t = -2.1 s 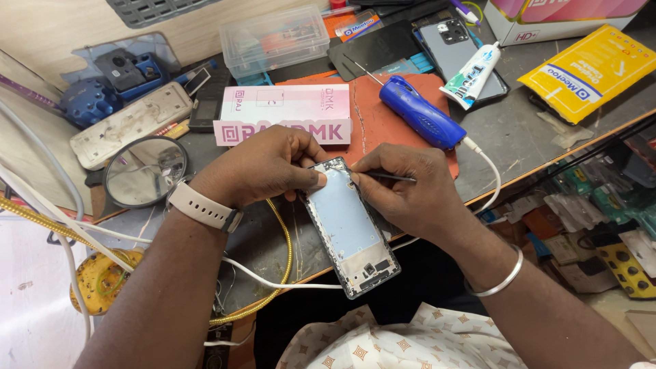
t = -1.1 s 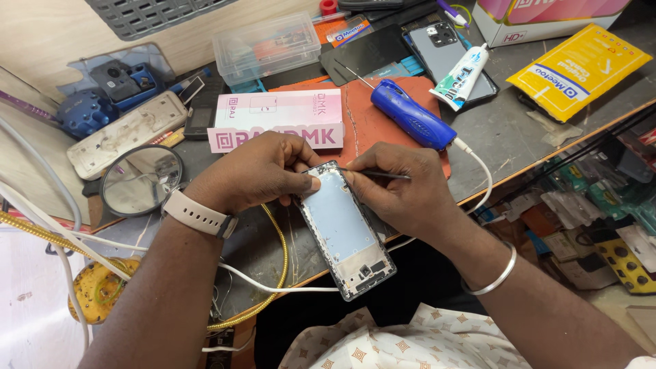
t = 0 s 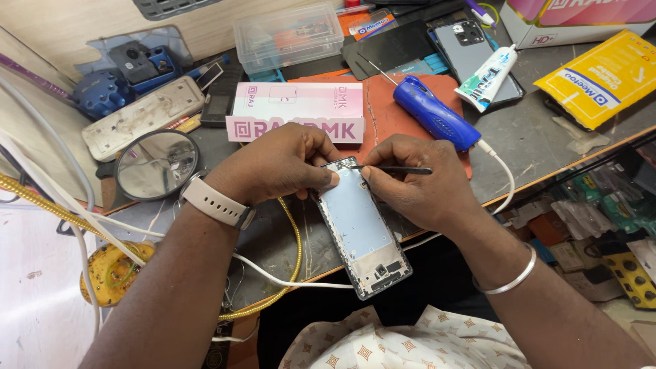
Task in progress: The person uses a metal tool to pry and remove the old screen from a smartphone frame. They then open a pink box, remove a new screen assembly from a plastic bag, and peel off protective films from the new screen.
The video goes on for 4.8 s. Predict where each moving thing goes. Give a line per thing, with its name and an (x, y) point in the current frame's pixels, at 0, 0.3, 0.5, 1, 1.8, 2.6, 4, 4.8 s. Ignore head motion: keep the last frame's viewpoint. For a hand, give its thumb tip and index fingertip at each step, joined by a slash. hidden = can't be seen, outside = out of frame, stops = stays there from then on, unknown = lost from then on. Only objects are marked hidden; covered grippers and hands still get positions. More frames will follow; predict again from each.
metal tweezers: (392, 169) (395, 168) (394, 168) (419, 154) (463, 147) (419, 175) (415, 177) (408, 175)
right hand: (365, 175)/(368, 168) (365, 175)/(369, 172) (366, 177)/(367, 171) (392, 155)/(392, 140) (441, 131)/(401, 134) (379, 185)/(379, 171) (384, 179)/(392, 176) (380, 177)/(384, 179)

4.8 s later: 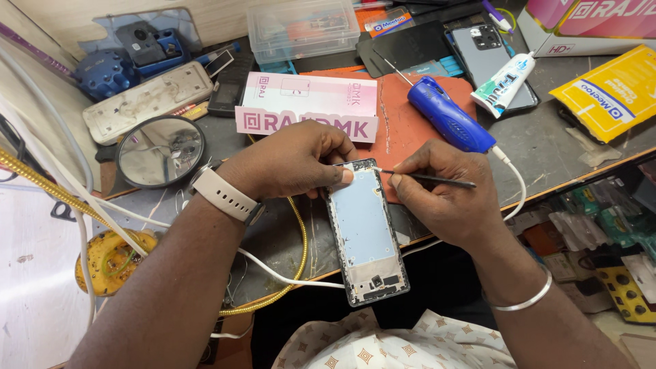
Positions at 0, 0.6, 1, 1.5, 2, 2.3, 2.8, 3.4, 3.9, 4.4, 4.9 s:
smartphone frame: (367, 233) (368, 233) (368, 233) (367, 234) (366, 235) (366, 234) (368, 234) (369, 234) (366, 234) (364, 235) (366, 218)
metal tweezers: (425, 177) (420, 181) (421, 183) (421, 183) (420, 184) (421, 188) (421, 185) (419, 183) (438, 161) (414, 160) (431, 138)
left hand: (352, 181)/(355, 171) (353, 182)/(353, 172) (353, 182)/(353, 172) (352, 182)/(353, 172) (353, 182)/(354, 174) (352, 183)/(352, 173) (352, 183)/(353, 173) (351, 182)/(351, 173) (353, 184)/(356, 173) (354, 184)/(356, 178) (356, 155)/(355, 157)
right hand: (396, 178)/(400, 180) (387, 180)/(392, 185) (386, 181)/(395, 183) (389, 181)/(396, 184) (389, 183)/(391, 184) (389, 183)/(394, 183) (397, 180)/(400, 183) (395, 178)/(399, 183) (400, 155)/(395, 146) (378, 161)/(380, 151) (384, 165)/(425, 97)

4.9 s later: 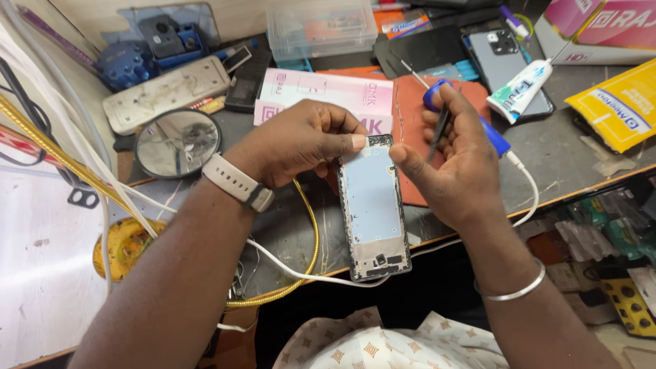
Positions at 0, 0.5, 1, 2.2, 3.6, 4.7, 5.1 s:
smartphone frame: (373, 207) (378, 184) (412, 150) (491, 104) (372, 148) (376, 169) (376, 169)
metal tweezers: (440, 130) hidden hidden (399, 129) hidden hidden hidden
small pink and white box: (326, 97) (326, 97) (326, 109) (328, 64) (324, 29) (404, 57) (373, 29)
left hand: (366, 145)/(365, 148) (354, 116)/(358, 119) (342, 124)/(318, 69) (299, 86)/(299, 77) (266, 31)/(250, 38) (357, 84)/(356, 83) (342, 84)/(329, 77)
right hand: (393, 155)/(435, 91) (414, 148)/(428, 111) (439, 157)/(449, 128) (509, 137)/(471, 128) (394, 152)/(389, 134) (447, 111)/(467, 100) (401, 127)/(415, 109)

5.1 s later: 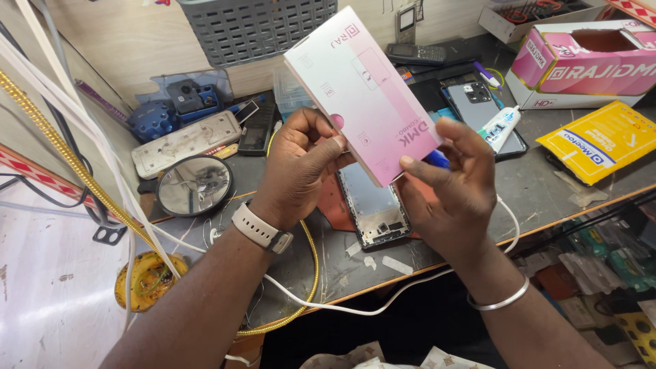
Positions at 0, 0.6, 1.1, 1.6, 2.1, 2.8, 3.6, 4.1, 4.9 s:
small pink and white box: (363, 97) (393, 124) (384, 130) (413, 116) (466, 81) (473, 100) stops
pink padded pouch: hidden (359, 140) (356, 133) (353, 126) (346, 109) (396, 117) (362, 137) (356, 136) (377, 144)
left hand: (340, 138)/(330, 133) (357, 147)/(361, 139) (354, 150)/(356, 152) (336, 146)/(338, 143) (319, 127)/(320, 136) (358, 164)/(350, 134) (322, 140)/(328, 100) (288, 112)/(309, 97) (302, 115)/(309, 118)
right hand: (391, 172)/(400, 157) (418, 167)/(431, 124) (416, 176)/(417, 126) (445, 146)/(436, 129) (503, 79)/(495, 76) (391, 151)/(386, 132) (438, 129)/(414, 129) (439, 130)/(420, 137) (463, 126)/(431, 132)

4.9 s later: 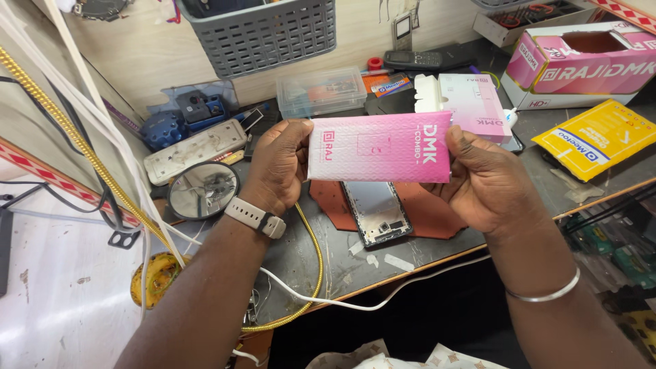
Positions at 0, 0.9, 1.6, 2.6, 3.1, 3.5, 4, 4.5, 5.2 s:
pink padded pouch: (379, 148) (391, 151) (378, 153) (373, 146) (349, 123) (336, 123) (364, 111) stops
clear plastic bag: hidden hidden (445, 143) (455, 134) (517, 95) (459, 100) (316, 146) (315, 150) (320, 146)
new phone screen: hidden hidden hidden (452, 134) (514, 97) (458, 102) (319, 148) (319, 151) (324, 148)
left hand: (308, 122)/(315, 125) (315, 135)/(318, 136) (310, 139)/(315, 145) (301, 134)/(310, 137) (278, 136)/(284, 135) (317, 123)/(297, 100) (315, 168)/(319, 81) (283, 150)/(289, 68) (278, 138)/(288, 69)
right hand: (460, 128)/(430, 135) (470, 119)/(440, 119) (458, 116)/(441, 124) (454, 126)/(449, 125) (594, 80)/(585, 74) (518, 142)/(529, 137) (392, 172)/(361, 179) (399, 188)/(381, 175) (406, 187)/(385, 193)

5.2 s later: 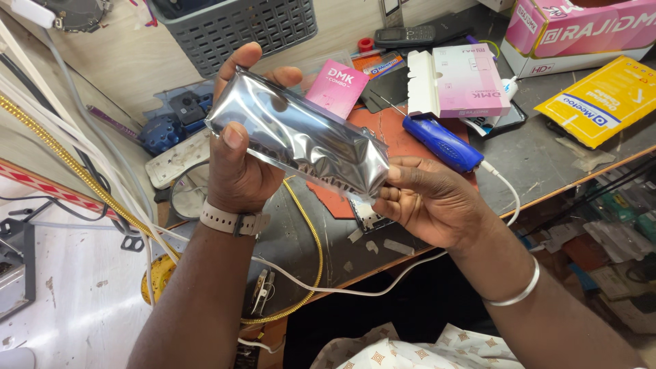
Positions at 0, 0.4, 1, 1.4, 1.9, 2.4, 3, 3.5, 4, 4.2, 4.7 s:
clear plastic bag: (299, 133) (331, 115) (350, 132) (352, 155) (275, 140) (210, 173) (231, 171) stops
new phone screen: (301, 134) (332, 117) (354, 134) (357, 159) (391, 151) (451, 129) (425, 115) (313, 77) (274, 91) (287, 91) (320, 100)
left hand: (240, 129)/(253, 54) (276, 94)/(292, 59) (277, 140)/(299, 131) (272, 175)/(281, 154) (203, 169)/(211, 151) (163, 170)/(130, 147) (371, 176)/(348, 77) (317, 117)/(338, 89) (230, 96)/(304, 83) (246, 97)/(317, 92) (303, 112)/(339, 132)
right hand: (395, 167)/(375, 175) (408, 158)/(402, 161) (424, 161)/(419, 163) (427, 170)/(424, 173) (456, 154)/(451, 153) (526, 137)/(526, 133) (500, 118)/(501, 115) (438, 77)/(415, 99) (333, 148)/(339, 122) (327, 158)/(326, 122) (313, 186)/(324, 142)

